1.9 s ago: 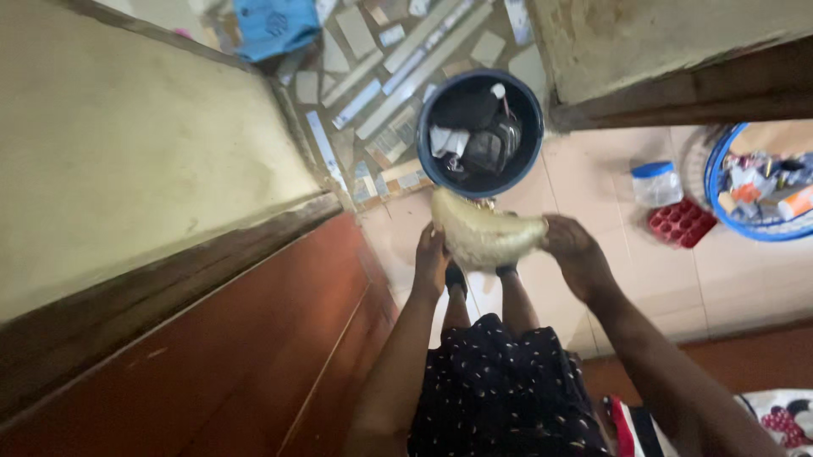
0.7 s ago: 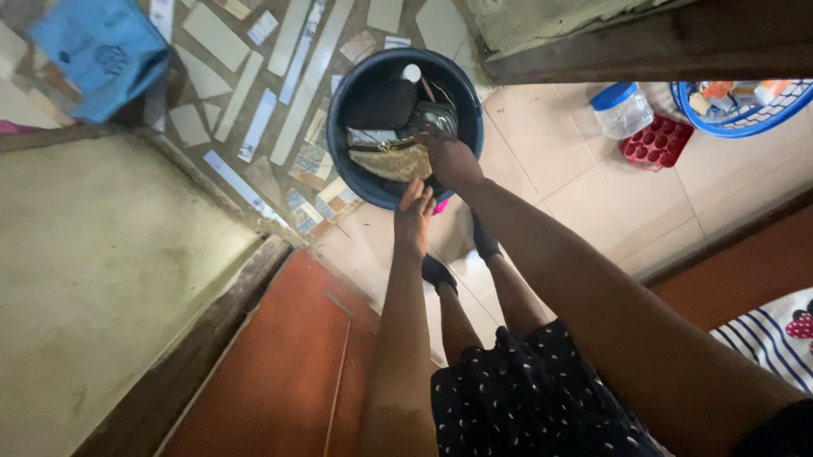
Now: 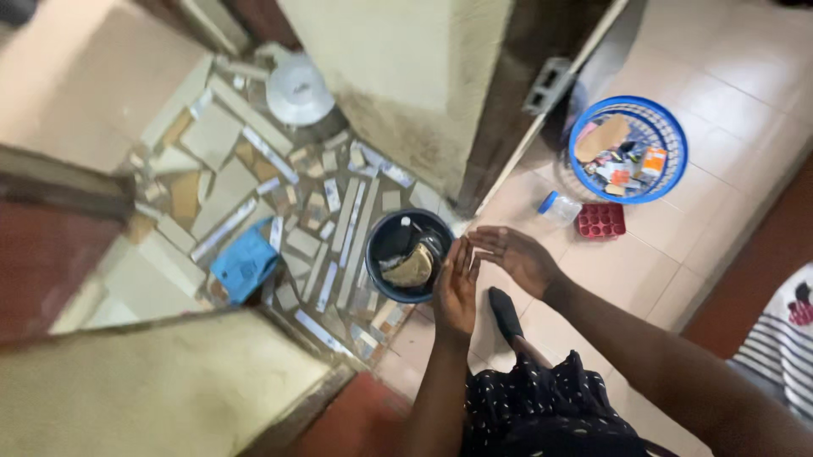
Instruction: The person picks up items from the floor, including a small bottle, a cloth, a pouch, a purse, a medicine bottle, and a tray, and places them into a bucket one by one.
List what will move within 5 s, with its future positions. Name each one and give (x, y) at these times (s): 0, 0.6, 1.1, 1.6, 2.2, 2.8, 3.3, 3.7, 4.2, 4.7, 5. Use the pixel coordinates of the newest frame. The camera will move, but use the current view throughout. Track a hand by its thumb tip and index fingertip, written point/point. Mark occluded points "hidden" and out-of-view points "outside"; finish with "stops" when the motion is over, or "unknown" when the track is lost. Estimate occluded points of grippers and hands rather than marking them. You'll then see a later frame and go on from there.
left hand: (447, 264)/(459, 243) (656, 352)/(697, 331) outside outside outside outside outside unknown
right hand: (505, 230)/(479, 230) outside/(757, 366) outside outside outside outside outside unknown

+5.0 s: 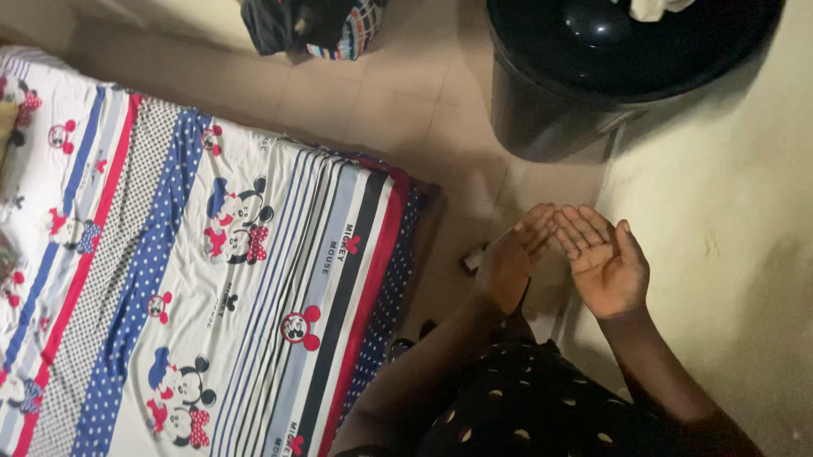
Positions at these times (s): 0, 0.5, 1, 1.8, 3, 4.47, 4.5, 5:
brown medicine bottle with red cap: (475, 260) (475, 260) (475, 260) (493, 266) (498, 244) (270, 294) (272, 304) outside
left hand: (517, 218)/(542, 203) (506, 177)/(518, 171) (469, 242)/(475, 246) (481, 281)/(480, 289) (476, 260)/(479, 261) (311, 382)/(275, 382) (315, 392)/(278, 393) outside
right hand: (626, 218)/(583, 208) (571, 157)/(545, 162) (521, 223)/(518, 231) (520, 257)/(513, 255) (534, 229)/(533, 227) (298, 200)/(270, 201) (295, 208)/(268, 210) (269, 412)/(249, 409)

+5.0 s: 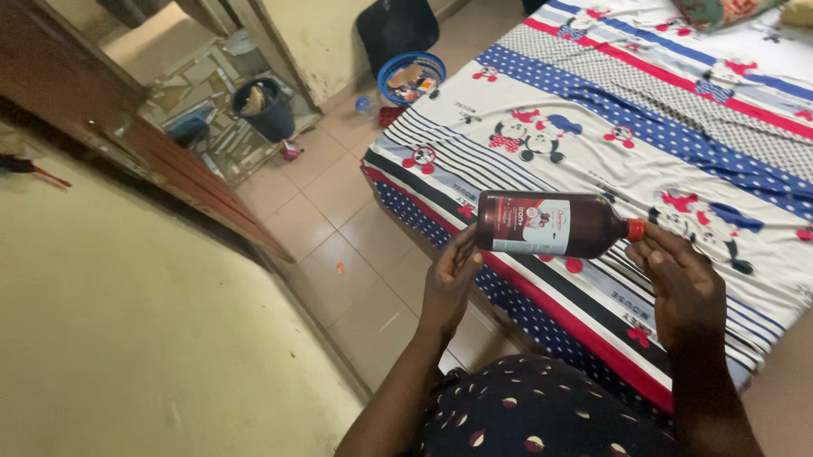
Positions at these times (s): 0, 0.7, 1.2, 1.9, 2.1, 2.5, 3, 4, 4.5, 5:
brown medicine bottle with red cap: (553, 225) (343, 174) (298, 130) (254, 93) (231, 73) (198, 54) (173, 26) outside (177, 25) (231, 68)
left hand: (479, 256)/(477, 227) (296, 214)/(297, 201) (274, 176)/(268, 171) (228, 123)/(222, 120) (206, 103)/(200, 98) (177, 83)/(169, 78) (162, 52)/(145, 47) outside/(146, 4) (156, 16)/(154, 27) (215, 52)/(202, 50)
right hand: (657, 254)/(644, 231) (404, 162)/(399, 160) (346, 101)/(338, 84) (302, 68)/(298, 66) (276, 48)/(272, 47) (235, 28)/(234, 27) outside outside (204, 17)/(210, 23) (263, 73)/(262, 80)

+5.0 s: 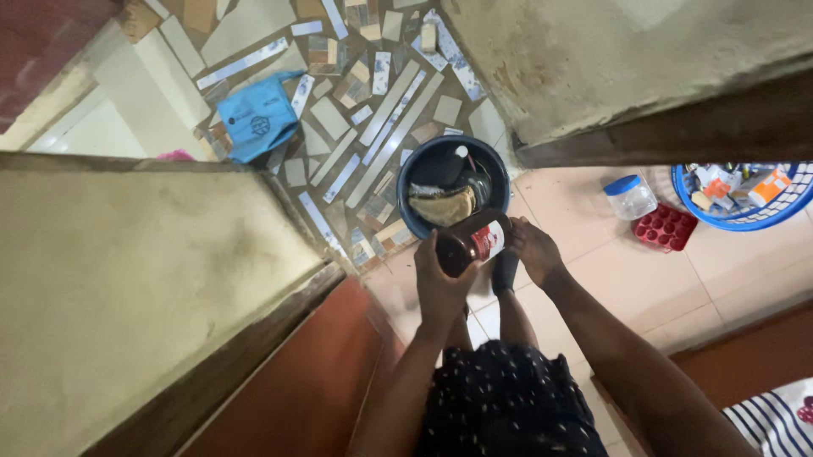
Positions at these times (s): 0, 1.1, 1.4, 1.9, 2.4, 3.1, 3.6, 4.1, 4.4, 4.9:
brown medicine bottle with red cap: (476, 242) (492, 164) (473, 151) (472, 147) (472, 147) (472, 147) hidden hidden hidden hidden
left hand: (478, 265)/(432, 232) (501, 177)/(493, 146) (489, 159)/(481, 137) (488, 162)/(486, 144) (594, 224)/(623, 186) outside outside outside outside outside
right hand: (524, 221)/(507, 218) (508, 173)/(491, 170) (494, 172)/(487, 175) (524, 154)/(505, 146) (728, 249)/(665, 201) outside outside outside outside outside

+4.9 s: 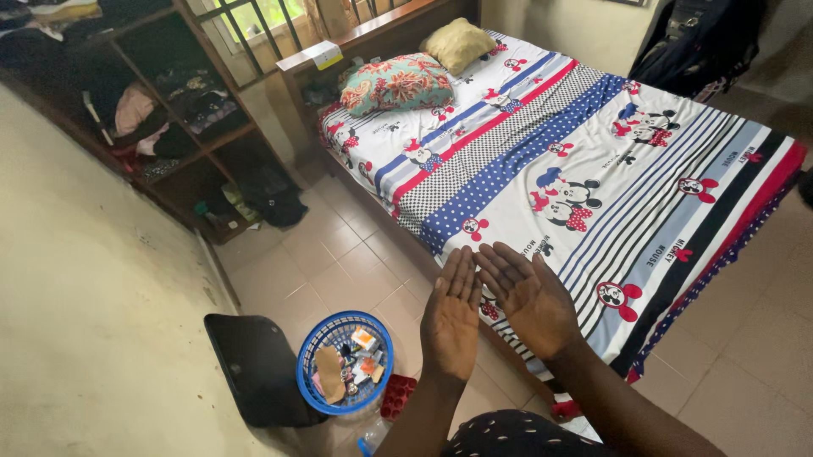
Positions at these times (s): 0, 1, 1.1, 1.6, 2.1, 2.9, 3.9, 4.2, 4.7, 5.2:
left hand: (438, 281)/(457, 250) (387, 179)/(405, 162) (392, 162)/(407, 146) (411, 108)/(423, 97) (399, 84)/(414, 75) (362, 74)/(380, 67) (344, 80)/(363, 73) (343, 80)/(361, 73) (346, 78)/(365, 72) (347, 86)/(365, 78)
right hand: (538, 253)/(494, 246) (463, 160)/(435, 162) (464, 143)/(435, 145) (472, 96)/(447, 99) (460, 76)/(437, 79) (421, 70)/(402, 73) (407, 72)/(386, 77) stops

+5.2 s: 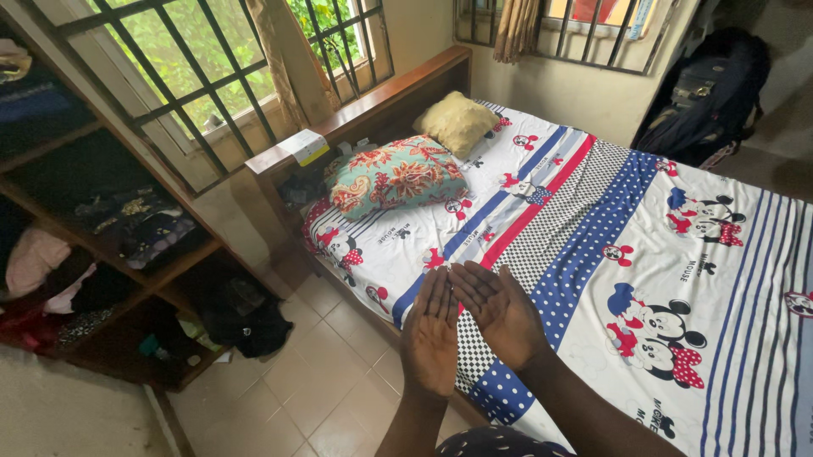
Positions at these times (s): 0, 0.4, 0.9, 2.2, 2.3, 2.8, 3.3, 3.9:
left hand: (414, 301)/(434, 271) (414, 301)/(434, 272) (411, 307)/(431, 275) (328, 326)/(345, 291) (314, 327)/(331, 292) (257, 288)/(270, 264) (234, 221)/(243, 206) (193, 185)/(206, 174)
right hand: (505, 264)/(464, 265) (504, 267)/(464, 267) (503, 270)/(464, 271) (418, 266)/(383, 276) (403, 265)/(369, 276) (328, 235)/(303, 251) (296, 181)/(273, 196) (258, 157)/(236, 169)

